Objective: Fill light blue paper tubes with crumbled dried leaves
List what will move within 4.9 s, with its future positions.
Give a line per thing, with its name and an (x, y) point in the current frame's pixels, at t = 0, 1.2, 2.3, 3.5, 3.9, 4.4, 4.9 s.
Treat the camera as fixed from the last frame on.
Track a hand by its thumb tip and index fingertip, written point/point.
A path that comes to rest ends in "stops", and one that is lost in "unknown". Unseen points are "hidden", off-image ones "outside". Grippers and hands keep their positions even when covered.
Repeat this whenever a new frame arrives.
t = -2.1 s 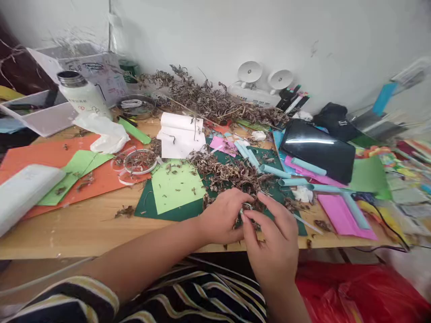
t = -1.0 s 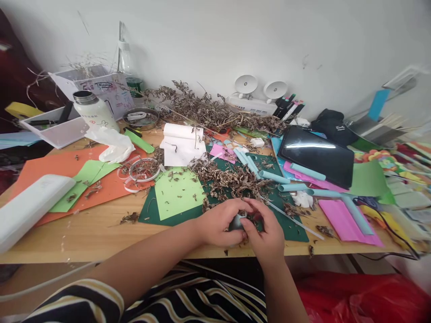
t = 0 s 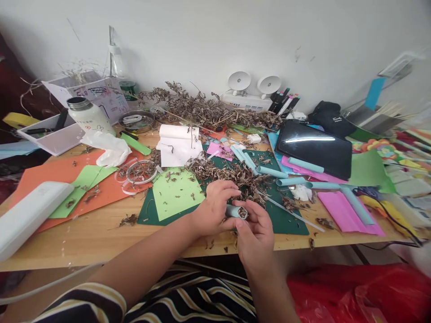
left hand: (243, 222)/(240, 195) (230, 193)/(222, 191) (242, 223)/(238, 207) (235, 216)/(245, 210) (235, 213)/(242, 206) (234, 212)/(239, 203) (233, 210)/(240, 201)
right hand: (237, 220)/(247, 205) (254, 219)/(250, 220) (242, 216)/(240, 215) (262, 207)/(257, 205) (249, 207)/(242, 204) (247, 205)/(244, 209) (248, 203)/(243, 208)

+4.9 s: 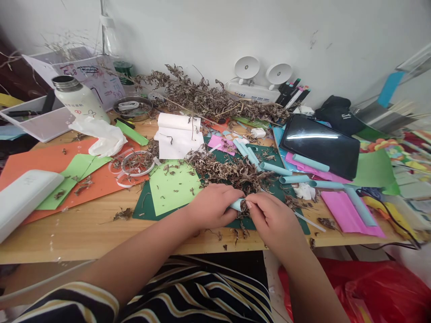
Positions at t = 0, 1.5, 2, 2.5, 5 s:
light blue paper tube with dried leaves: (239, 205) (241, 205) (245, 213) hidden (239, 210)
left hand: (235, 207)/(243, 198) (254, 225)/(250, 207) (247, 203)/(241, 217) (252, 205)/(245, 216) (236, 191)/(244, 215)
right hand: (252, 202)/(246, 206) (263, 223)/(242, 206) (302, 212)/(300, 206) (303, 202)/(297, 196) (409, 165)/(334, 211)

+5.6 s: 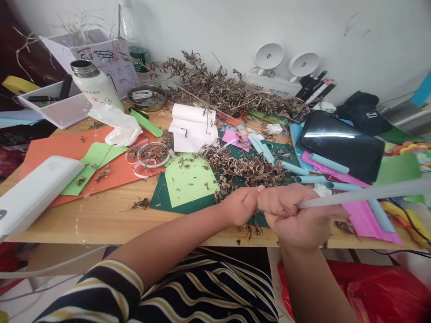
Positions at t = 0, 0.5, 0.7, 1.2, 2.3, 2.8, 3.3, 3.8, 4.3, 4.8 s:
long translucent white stick: (350, 196) (356, 207) (358, 212) (346, 219) (324, 204) (309, 191) (319, 195) (330, 200) (359, 186) (420, 250)
left hand: (262, 188)/(254, 208) (262, 190)/(261, 214) (262, 195)/(257, 216) (263, 195)/(258, 215) (263, 192)/(260, 213) (257, 187)/(258, 210) (262, 192)/(265, 213) (261, 191)/(260, 212) unknown

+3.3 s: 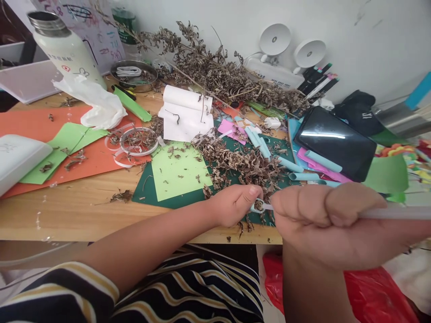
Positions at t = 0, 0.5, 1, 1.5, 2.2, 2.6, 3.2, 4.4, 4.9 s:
long translucent white stick: (343, 196) (353, 203) (384, 186) outside (395, 215) outside (382, 191) (368, 217) (350, 227)

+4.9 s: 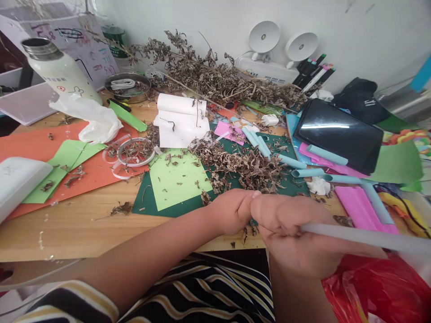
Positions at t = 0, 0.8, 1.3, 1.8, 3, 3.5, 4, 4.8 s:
light blue paper tube with dried leaves: (261, 212) (264, 214) (254, 207) (262, 212) (256, 211) (254, 213) (259, 210) (258, 210)
long translucent white stick: (354, 235) (424, 220) outside outside hidden hidden outside (398, 226)

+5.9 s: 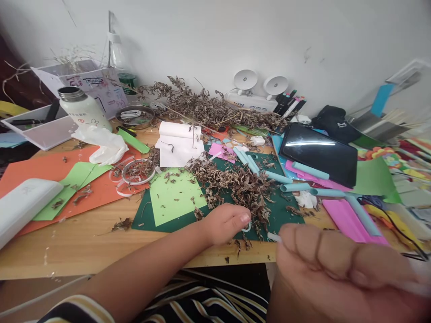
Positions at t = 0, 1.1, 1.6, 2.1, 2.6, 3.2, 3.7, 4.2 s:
long translucent white stick: (411, 286) hidden (346, 222) (325, 225) (325, 225) (324, 225) (312, 220) (324, 231)
left hand: (249, 214)/(243, 230) (247, 203)/(244, 227) (248, 208)/(238, 225) (250, 211)/(241, 227) stops

